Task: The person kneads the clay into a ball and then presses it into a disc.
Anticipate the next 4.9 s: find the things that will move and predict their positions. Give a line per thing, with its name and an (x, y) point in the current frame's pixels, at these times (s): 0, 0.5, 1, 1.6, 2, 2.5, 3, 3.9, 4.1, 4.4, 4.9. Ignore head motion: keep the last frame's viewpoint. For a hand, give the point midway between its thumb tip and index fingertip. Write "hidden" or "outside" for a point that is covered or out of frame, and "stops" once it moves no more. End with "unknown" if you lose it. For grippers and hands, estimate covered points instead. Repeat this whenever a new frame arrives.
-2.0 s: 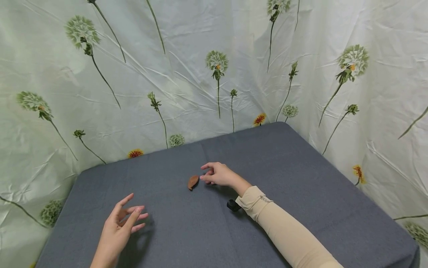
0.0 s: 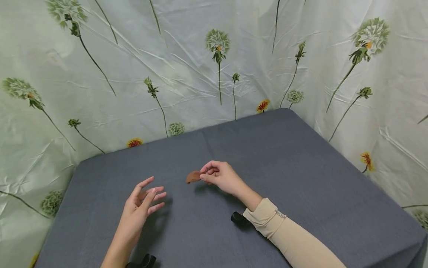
brown lump of clay: (194, 176) (188, 185) (185, 181) (187, 180) (195, 180) (207, 182) (185, 187) (186, 188) (186, 189) (172, 196) hidden
left hand: (152, 182) (175, 163) (175, 160) (175, 160) (183, 164) (200, 169) (170, 160) (175, 165) (163, 163) (146, 160) (168, 167)
right hand: (198, 177) (194, 185) (189, 183) (189, 185) (195, 179) (208, 167) (185, 191) (188, 179) (185, 184) (173, 199) (188, 184)

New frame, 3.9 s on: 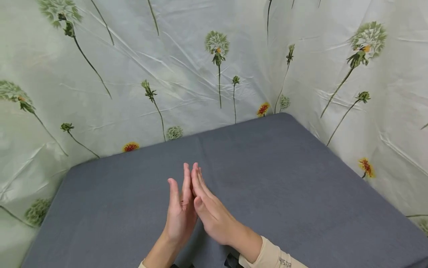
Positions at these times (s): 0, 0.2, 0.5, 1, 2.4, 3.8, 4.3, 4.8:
brown lump of clay: (188, 194) (188, 194) (173, 202) hidden hidden (180, 219) hidden hidden
left hand: (175, 169) (163, 167) (143, 164) (167, 171) (176, 174) (145, 171) (162, 169) (128, 167)
right hand: (189, 184) (187, 189) (173, 207) (190, 189) (193, 184) (180, 201) (170, 175) (161, 181)

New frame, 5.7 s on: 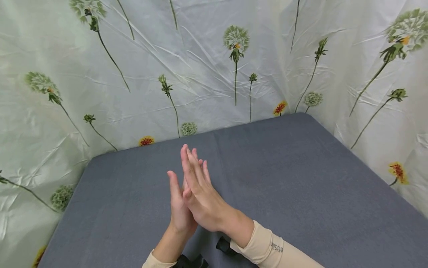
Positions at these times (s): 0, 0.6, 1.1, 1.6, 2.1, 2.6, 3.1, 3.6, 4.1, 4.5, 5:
left hand: (173, 157) (144, 157) (163, 159) (165, 160) (134, 159) (175, 161) (149, 160) (141, 159) (177, 162) (161, 163) (138, 160)
right hand: (182, 168) (174, 179) (175, 177) (190, 161) (170, 185) (182, 168) (182, 166) (168, 189) (183, 170) (190, 164) (173, 186)

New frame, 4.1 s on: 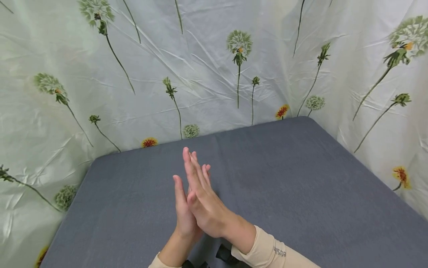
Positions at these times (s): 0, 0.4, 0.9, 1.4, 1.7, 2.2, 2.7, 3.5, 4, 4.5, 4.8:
left hand: (178, 162) (163, 163) (141, 160) (174, 163) (176, 164) (145, 159) (186, 164) (144, 158) (165, 158) unknown
right hand: (185, 171) (191, 165) (174, 186) unknown

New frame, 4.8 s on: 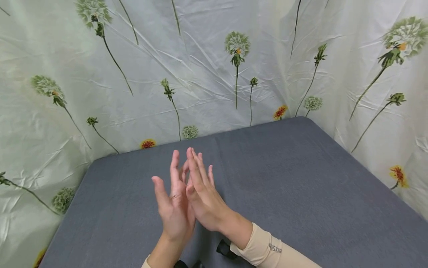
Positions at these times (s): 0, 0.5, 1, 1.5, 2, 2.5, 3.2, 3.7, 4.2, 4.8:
left hand: (164, 162) (150, 158) unknown
right hand: (186, 168) (170, 187) (195, 160) (193, 161) (173, 182) (189, 165) (187, 166) (171, 186) (194, 159) (178, 176)

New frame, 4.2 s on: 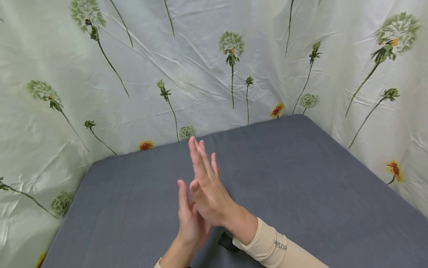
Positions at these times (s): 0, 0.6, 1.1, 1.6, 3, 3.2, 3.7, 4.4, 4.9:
left hand: (192, 169) (142, 161) (179, 165) (171, 163) (185, 164) (156, 162) (146, 159) (176, 167) (147, 161)
right hand: (189, 160) (174, 177) (173, 178) (183, 165) (183, 164) (182, 165) (162, 193) (196, 154) (173, 179)

